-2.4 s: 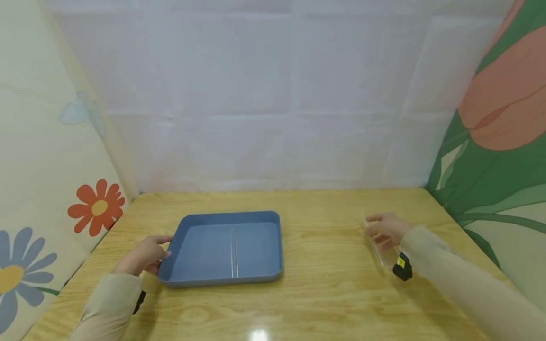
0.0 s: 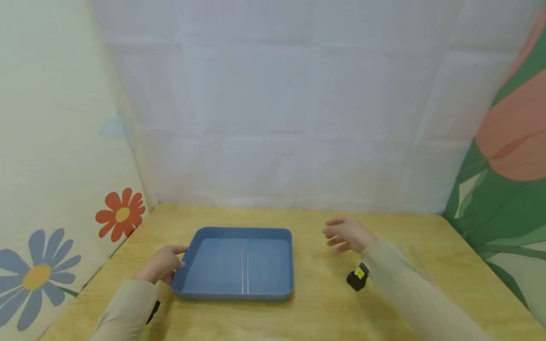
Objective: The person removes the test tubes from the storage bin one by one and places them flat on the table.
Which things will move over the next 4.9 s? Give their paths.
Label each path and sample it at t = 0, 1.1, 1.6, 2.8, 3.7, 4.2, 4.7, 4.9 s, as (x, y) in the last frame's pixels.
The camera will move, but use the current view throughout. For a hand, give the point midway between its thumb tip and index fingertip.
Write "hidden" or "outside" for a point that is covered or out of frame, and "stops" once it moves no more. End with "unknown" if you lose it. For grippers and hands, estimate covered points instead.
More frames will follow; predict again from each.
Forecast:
clear test tube: (245, 268) (245, 268) (245, 268) (248, 268) (258, 258) (266, 253) (273, 253) (275, 253)
right hand: (315, 228) (255, 232) (241, 241) (237, 262) (245, 247) (252, 244) (256, 244) (259, 241)

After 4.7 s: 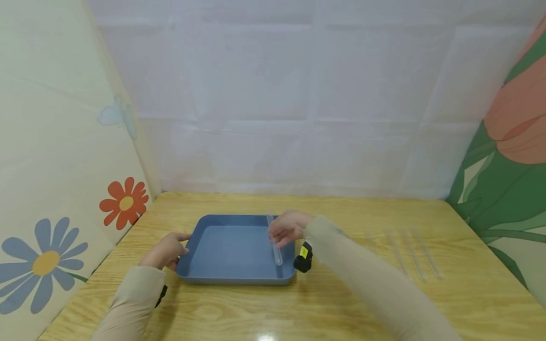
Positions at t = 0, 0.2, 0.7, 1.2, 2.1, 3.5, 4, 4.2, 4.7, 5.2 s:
clear test tube: (275, 241) (277, 241) (285, 241) (290, 239) (305, 238) (336, 235) (346, 237) (351, 238) (358, 242) (361, 246)
right hand: (259, 232) (261, 229) (270, 228) (276, 226) (291, 227) (322, 224) (332, 224) (336, 225) (341, 230) (345, 238)

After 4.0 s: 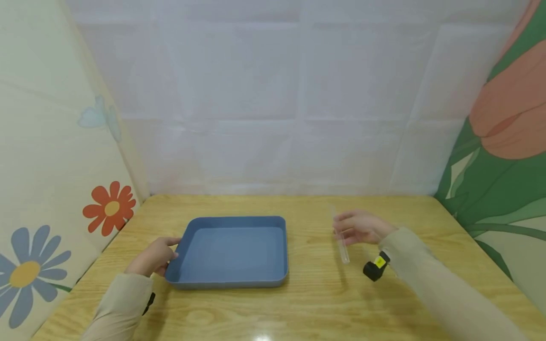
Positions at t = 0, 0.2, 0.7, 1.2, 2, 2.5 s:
clear test tube: (340, 236) (344, 237) (351, 241) (354, 245) (352, 255) hidden
right hand: (325, 223) (329, 224) (334, 229) (338, 237) (338, 248) unknown

